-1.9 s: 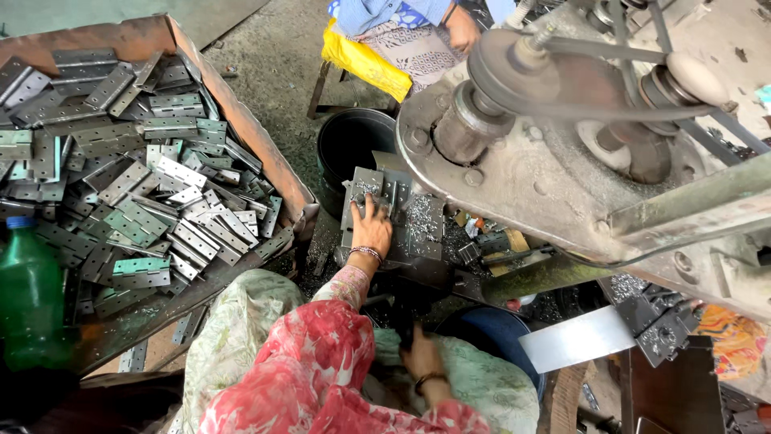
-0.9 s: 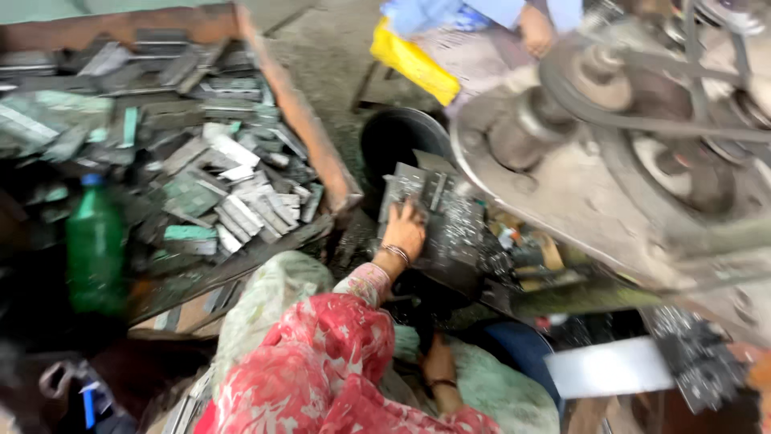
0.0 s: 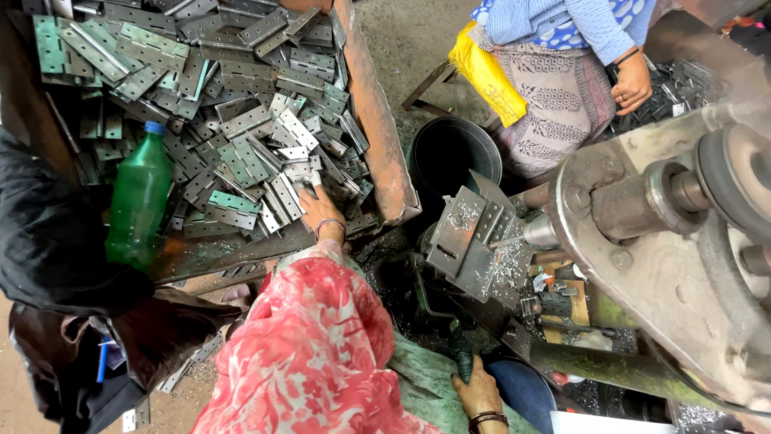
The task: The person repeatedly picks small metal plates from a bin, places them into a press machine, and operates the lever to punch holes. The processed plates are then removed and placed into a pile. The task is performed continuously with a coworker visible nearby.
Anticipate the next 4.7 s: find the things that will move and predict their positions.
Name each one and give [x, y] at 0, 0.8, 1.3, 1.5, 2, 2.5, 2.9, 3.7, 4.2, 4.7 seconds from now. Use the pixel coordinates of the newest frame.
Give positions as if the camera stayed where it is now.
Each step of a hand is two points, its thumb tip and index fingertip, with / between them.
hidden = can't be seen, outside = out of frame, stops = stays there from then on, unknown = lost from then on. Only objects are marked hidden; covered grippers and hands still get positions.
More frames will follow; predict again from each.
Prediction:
bent metal lever with dark grip: [458, 341] [448, 336] [445, 349] [445, 348] [446, 352] [447, 358] [448, 359] [445, 357] [444, 356] [435, 354]
steel hinge plate: [306, 188] [358, 207] [468, 262] [465, 259] [464, 284] [468, 267] [470, 262] [472, 250] [481, 234] [479, 230]
left hand: [326, 206]/[309, 183] [370, 226]/[353, 207] [468, 299]/[479, 277] [468, 296]/[475, 261] [443, 311]/[450, 282] [450, 302]/[451, 289] [451, 288]/[446, 283] [458, 271]/[458, 262] [459, 265]/[459, 255] [469, 256]/[465, 247]
right hand: [454, 376]/[473, 355] [444, 379]/[464, 361] [439, 375]/[459, 362] [437, 376]/[458, 362] [438, 375]/[456, 361] [438, 376]/[456, 363] [439, 382]/[461, 361] [435, 378]/[455, 362] [435, 380]/[458, 356] [425, 374]/[446, 358]

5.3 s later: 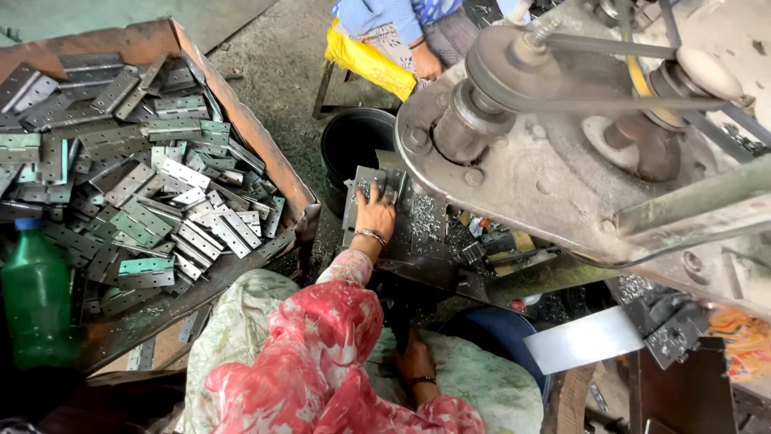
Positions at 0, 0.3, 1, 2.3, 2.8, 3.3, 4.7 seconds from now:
steel hinge plate: [392, 189] [389, 197] [392, 243] [393, 231] [392, 226] [395, 214] [401, 189]
left hand: [387, 215]/[388, 206] [386, 226]/[387, 211] [380, 270]/[387, 251] [385, 260]/[386, 249] [385, 250]/[383, 240] [385, 239]/[386, 226] [357, 240]/[358, 216]
right hand: [396, 349]/[407, 330] [406, 346]/[420, 326] [400, 344]/[419, 326] [405, 329]/[420, 299] [402, 353]/[419, 325] [399, 352]/[415, 326] [413, 346]/[426, 320]

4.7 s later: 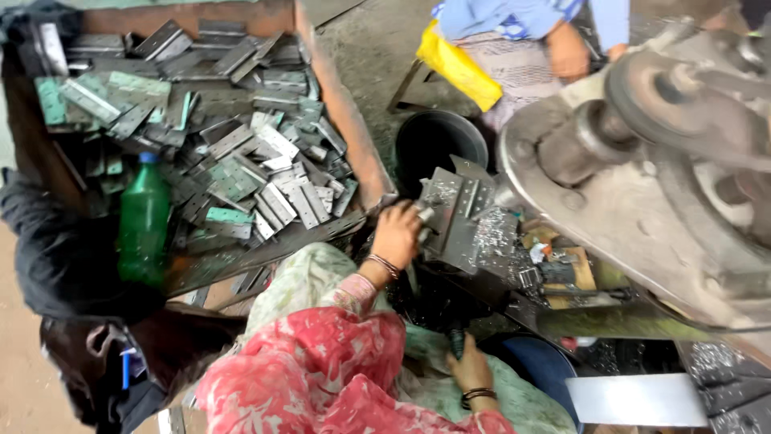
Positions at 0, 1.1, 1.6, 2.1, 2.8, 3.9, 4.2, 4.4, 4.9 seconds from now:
bent metal lever with dark grip: [453, 328] [456, 313] [454, 309] [453, 308] [450, 309] [454, 331] [449, 333] [441, 330] [447, 334]
steel hinge plate: hidden hidden hidden [325, 193] [321, 200] [456, 236] [457, 225] stops
left hand: [420, 238]/[427, 215] [329, 206]/[306, 187] [330, 210]/[311, 188] [331, 209]/[319, 184] [336, 197]/[295, 181] [448, 269]/[460, 248] [448, 254]/[454, 241] [448, 255]/[459, 238] [447, 241]/[445, 238]
right hand: [447, 355]/[466, 333] [457, 348]/[476, 328] [455, 348]/[475, 327] [455, 349]/[476, 329] [451, 348]/[470, 329] [444, 348]/[463, 333] [440, 352]/[459, 336] [431, 350]/[450, 332] [440, 353]/[458, 338]

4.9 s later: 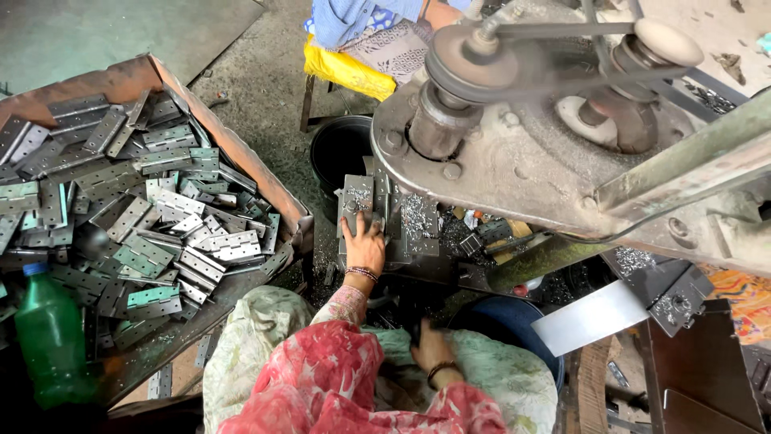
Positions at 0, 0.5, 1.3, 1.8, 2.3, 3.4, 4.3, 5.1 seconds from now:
steel hinge plate: [384, 217] [385, 206] [387, 196] [384, 195] [389, 245] [381, 246] [388, 224] [388, 211]
left hand: [380, 240]/[378, 237] [376, 237]/[376, 228] [378, 219]/[380, 208] [378, 223]/[377, 212] [379, 280]/[384, 257] [361, 244]/[360, 220] [392, 255]/[385, 243] [384, 242]/[383, 231]
right hand: [413, 345]/[425, 324] [415, 343]/[428, 325] [407, 347]/[419, 326] [415, 343]/[425, 319] [413, 342]/[426, 320] [401, 270]/[403, 260] [406, 345]/[421, 317] [411, 344]/[423, 320]

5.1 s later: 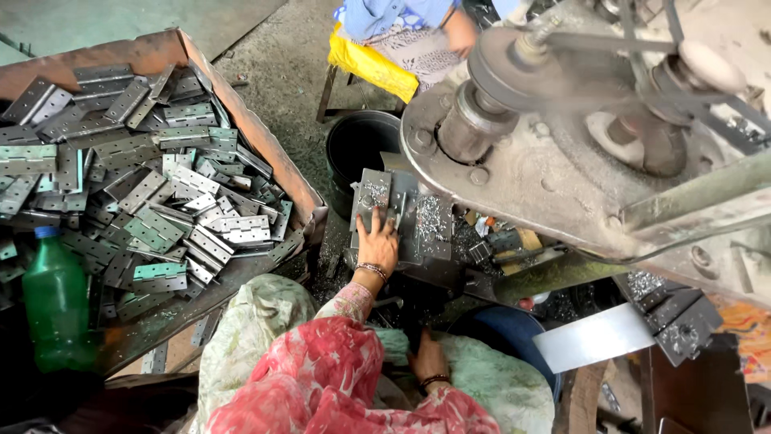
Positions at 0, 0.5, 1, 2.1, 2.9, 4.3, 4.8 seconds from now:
bent metal lever with dark grip: [412, 329] [409, 326] [409, 323] [409, 306] [413, 310] [406, 295] [404, 300]
steel hinge plate: [400, 211] [401, 197] [403, 191] [399, 200] stops
left hand: [393, 241]/[392, 231] [393, 229]/[393, 220] [398, 215]/[394, 207] [352, 363]/[343, 351] [363, 405]/[361, 399] [349, 333]/[348, 320] [346, 357]/[346, 343]
right hand: [409, 346]/[423, 324] [402, 345]/[421, 322] [405, 348]/[420, 323] [423, 348]/[438, 327] [428, 357]/[442, 329] [422, 336]/[434, 315] [415, 342]/[431, 322]

